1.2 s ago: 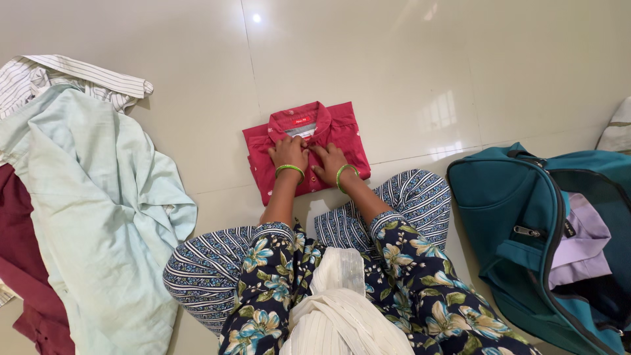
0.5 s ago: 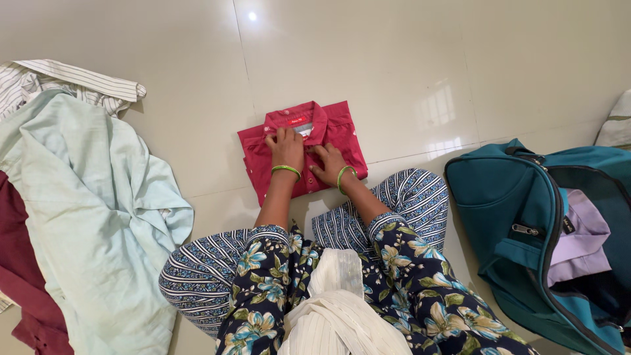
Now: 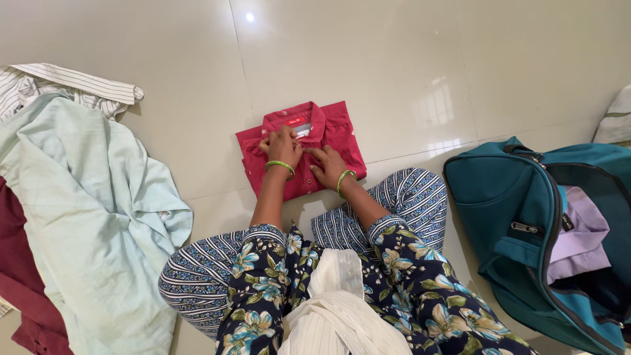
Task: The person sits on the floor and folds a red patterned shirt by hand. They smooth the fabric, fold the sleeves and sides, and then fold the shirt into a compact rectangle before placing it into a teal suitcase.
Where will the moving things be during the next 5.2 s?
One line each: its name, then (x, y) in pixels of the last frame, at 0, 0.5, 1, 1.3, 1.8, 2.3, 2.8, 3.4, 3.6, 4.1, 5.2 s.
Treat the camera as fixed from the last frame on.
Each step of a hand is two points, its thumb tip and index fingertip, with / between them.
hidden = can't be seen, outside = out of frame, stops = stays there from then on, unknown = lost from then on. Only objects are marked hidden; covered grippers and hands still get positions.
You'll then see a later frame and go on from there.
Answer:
red patterned shirt: (301, 150) (301, 150) (301, 150) (301, 150) (301, 150) (301, 150) (298, 161) (297, 168) (303, 161) (375, 149) (576, 251)
left hand: (298, 146)/(294, 134) (298, 147)/(297, 138) (289, 148)/(288, 141) (305, 176)/(301, 165) (285, 175)/(278, 169) (284, 184)/(255, 172) (267, 185)/(236, 184) (267, 181)/(253, 178) (269, 175)/(256, 171) (321, 166)/(311, 150) (557, 236)/(582, 202)
right hand: (313, 169)/(306, 150) (318, 173)/(304, 152) (316, 169)/(313, 147) (318, 170)/(325, 142) (323, 163)/(332, 134) (331, 168)/(356, 141) (339, 168)/(360, 146) (334, 173)/(346, 156) (344, 169)/(352, 148) (433, 173)/(445, 146) (570, 290)/(590, 279)

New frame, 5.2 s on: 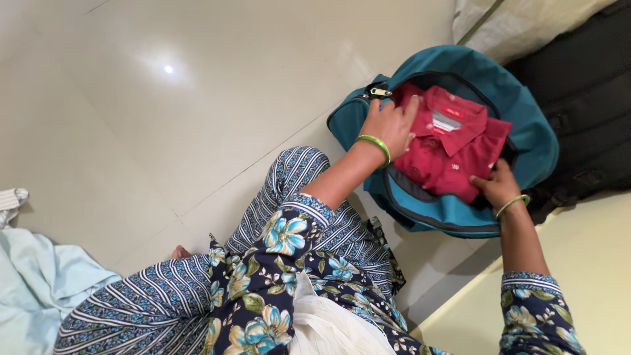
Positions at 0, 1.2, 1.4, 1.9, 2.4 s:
red patterned shirt: (449, 141) (444, 140) (441, 140) (445, 126) (408, 174)
left hand: (409, 136)/(410, 98) (383, 135)/(382, 116) (385, 138)/(384, 123) (317, 167)/(317, 137) (48, 263)/(2, 261)
right hand: (471, 176)/(484, 159) (415, 179)/(407, 131) (412, 177)/(406, 130) (411, 166)/(403, 122) (317, 117)/(316, 111)

